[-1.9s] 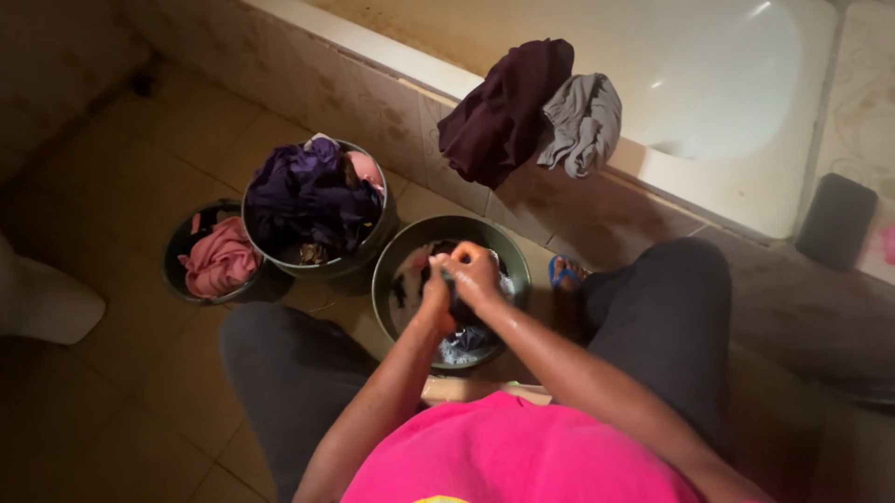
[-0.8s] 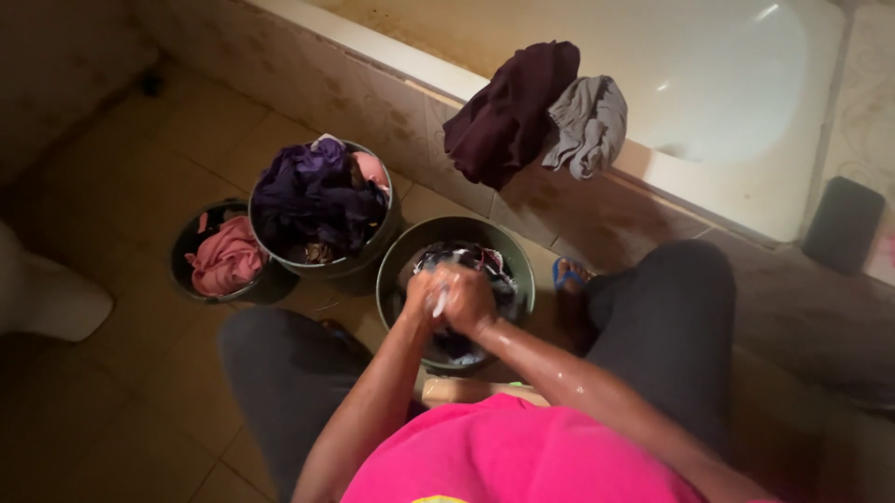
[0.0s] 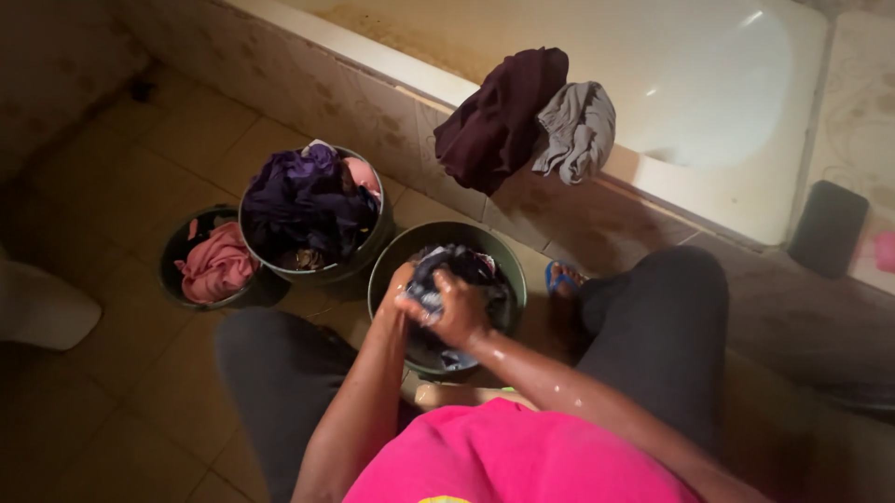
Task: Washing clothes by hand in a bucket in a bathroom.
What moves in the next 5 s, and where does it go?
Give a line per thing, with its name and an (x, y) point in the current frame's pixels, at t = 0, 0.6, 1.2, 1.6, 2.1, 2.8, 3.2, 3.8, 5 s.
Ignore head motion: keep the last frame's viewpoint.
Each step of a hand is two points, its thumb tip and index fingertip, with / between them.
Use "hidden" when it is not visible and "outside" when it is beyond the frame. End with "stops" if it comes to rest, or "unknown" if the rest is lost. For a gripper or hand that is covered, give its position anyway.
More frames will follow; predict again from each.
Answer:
dark patterned wet garment: (442, 286) (452, 298) (454, 318) (450, 304) (451, 247) (452, 282) (453, 272) (442, 269) (431, 264)
left hand: (434, 264)/(443, 263) (423, 249)/(445, 263) (449, 245)/(450, 254) (434, 241)/(432, 262) (445, 289)/(445, 268) (430, 243)/(443, 252) (396, 234)/(425, 268) (370, 218)/(385, 228) (363, 223)/(380, 223)
right hand: (400, 303)/(427, 287) (430, 264)/(439, 254) (442, 241)/(442, 251) (447, 236)/(443, 244) (492, 170)/(476, 186) (484, 308)/(472, 296) (458, 230)/(446, 236) (484, 226)/(479, 232) (478, 214)/(470, 216)

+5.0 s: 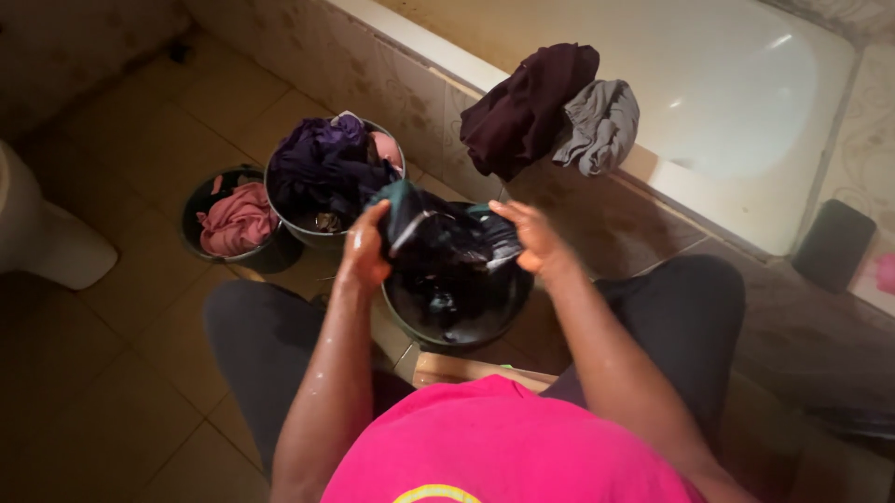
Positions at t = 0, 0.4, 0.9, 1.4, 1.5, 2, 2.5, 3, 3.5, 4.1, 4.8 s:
dark patterned wet garment: (447, 251) (461, 241) (460, 271) (455, 299) (458, 308) (459, 311) (455, 302) (454, 309) (451, 302) (447, 292) (450, 305)
small pink soap bar: hidden hidden hidden (429, 243) (429, 243) (456, 247) (483, 250) (456, 244) (453, 270) (449, 300) (440, 264)
left hand: (385, 204)/(401, 206) (357, 187)/(381, 193) (442, 267)/(431, 260) (457, 312)/(443, 306) (457, 315)/(444, 311) (451, 311)/(444, 311) (435, 264)/(427, 277) (441, 275)/(429, 269) (436, 269)/(430, 265) (451, 296)/(452, 299) (429, 264)/(442, 271)
right hand: (499, 207)/(490, 209) (562, 169)/(550, 160) (483, 270)/(488, 264) (473, 323)/(472, 318) (460, 292)/(464, 291) (446, 276)/(447, 273) (474, 256)/(476, 248) (460, 255)/(463, 273) (477, 319)/(474, 312) (442, 292)/(446, 300) (443, 263)/(436, 262)

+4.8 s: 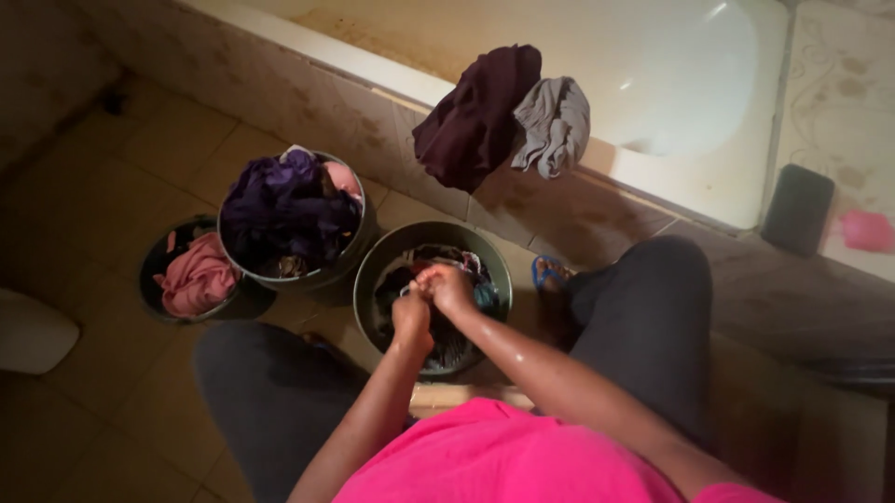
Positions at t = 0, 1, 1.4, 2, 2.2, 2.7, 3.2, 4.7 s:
dark patterned wet garment: (441, 321) (438, 317) (442, 304) (435, 334) (448, 303) (440, 310) (438, 313) (453, 295)
small pink soap bar: (424, 285) hidden hidden (426, 288) (458, 245) hidden hidden hidden
left hand: (414, 283)/(429, 287) (429, 282)/(435, 285) (427, 258)/(452, 269) (430, 273)/(442, 281) (435, 261)/(453, 276) (429, 262)/(443, 264) (421, 267)/(437, 268) (427, 253)/(449, 257)
right hand: (427, 282)/(420, 282) (441, 274)/(432, 280) (453, 261)/(441, 264) (408, 285)/(425, 285) (449, 256)/(439, 257) (442, 258)/(432, 255) (435, 265)/(423, 265) (466, 251)/(449, 256)

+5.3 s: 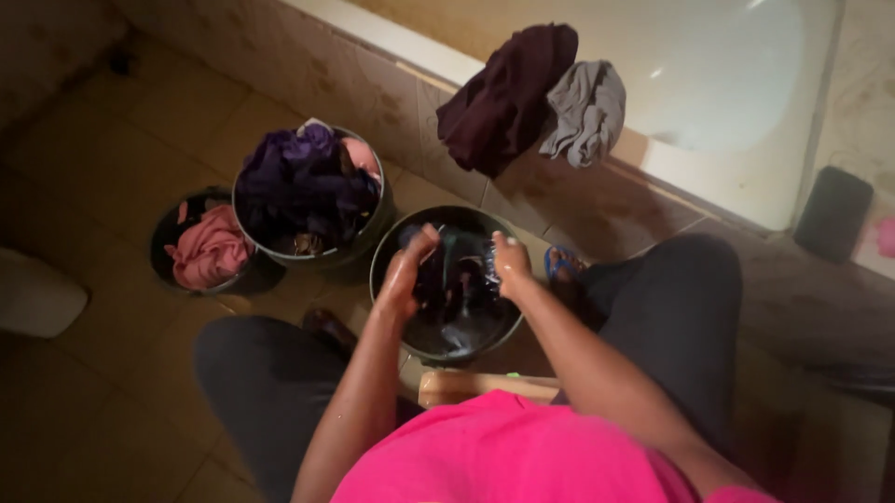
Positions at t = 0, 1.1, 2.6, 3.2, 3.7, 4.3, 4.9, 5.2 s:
dark patterned wet garment: (456, 286) (462, 297) (430, 291) (447, 286) (438, 303) (438, 316) (442, 278) (435, 304)
left hand: (430, 246)/(440, 253) (485, 254)/(478, 261) (426, 259)/(433, 262) (433, 248)/(445, 259) (432, 251)/(441, 249) (425, 247)/(443, 254) (401, 223)/(408, 232) (421, 243)/(432, 258)
right hand: (496, 231)/(490, 245) (460, 234)/(461, 248) (427, 255)/(427, 258) (457, 225)/(456, 238) (436, 241)/(425, 247) (427, 254)/(426, 248) (463, 215)/(456, 219) (402, 281)/(409, 276)

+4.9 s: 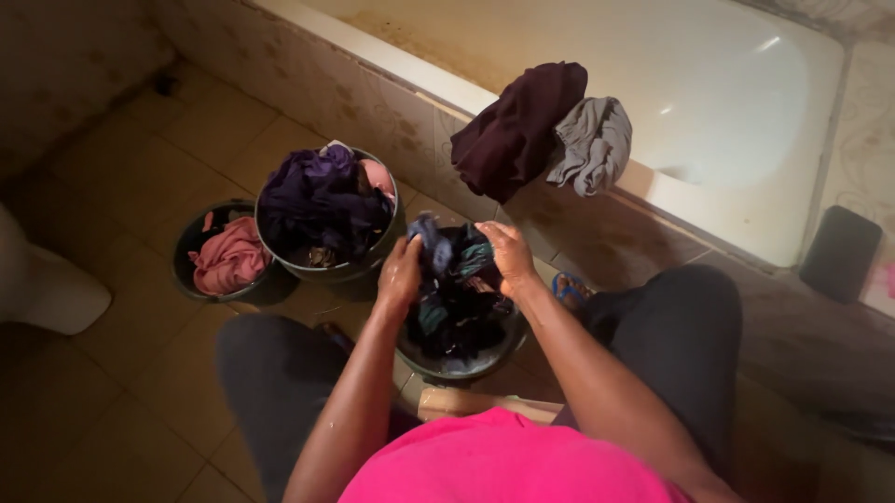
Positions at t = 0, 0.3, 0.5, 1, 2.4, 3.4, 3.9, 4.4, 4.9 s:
dark patterned wet garment: (456, 286) (448, 312) (451, 292) (445, 304) (447, 318) (453, 286) (459, 294) (461, 314) (459, 299)
left hand: (419, 232)/(425, 242) (436, 253)/(446, 268) (437, 251)/(455, 258) (434, 255)/(453, 268) (440, 258)/(455, 268) (448, 245)/(453, 247) (441, 249)/(441, 251) (451, 270)/(458, 271) (471, 272)/(464, 274)
right hand: (478, 227)/(471, 230) (418, 288)/(425, 283) (456, 241)/(459, 250) (436, 246)/(443, 267) (433, 249)/(434, 255) (471, 229)/(454, 233) (481, 235)/(470, 238) (450, 260)/(448, 263) (476, 233)/(467, 240)

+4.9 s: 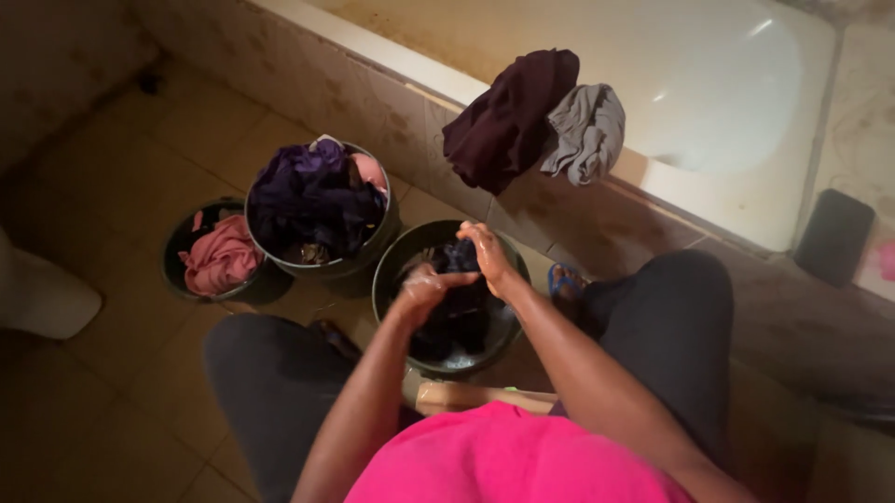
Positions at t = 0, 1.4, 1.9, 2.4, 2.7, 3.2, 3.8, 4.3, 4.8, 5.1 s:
dark patterned wet garment: (456, 293) (454, 300) (465, 279) (453, 298) (463, 311) (464, 302) (462, 298) (430, 275) (466, 312) (456, 298)
left hand: (467, 266)/(461, 268) (445, 242)/(457, 253) (433, 256)/(462, 268) (423, 243)/(444, 252) (449, 254)/(464, 264) (421, 259)/(440, 268) (451, 255)/(467, 265) (406, 252)/(431, 256) (450, 255)/(457, 266) (426, 247)/(447, 256)
right hand: (472, 227)/(463, 233) (450, 240)/(461, 258) (460, 242)/(465, 223) (447, 241)/(450, 257) (458, 248)/(458, 260) (413, 289)/(420, 292) (468, 241)/(470, 264) (416, 286)/(423, 267) (458, 246)/(460, 263) (418, 267)/(427, 266)

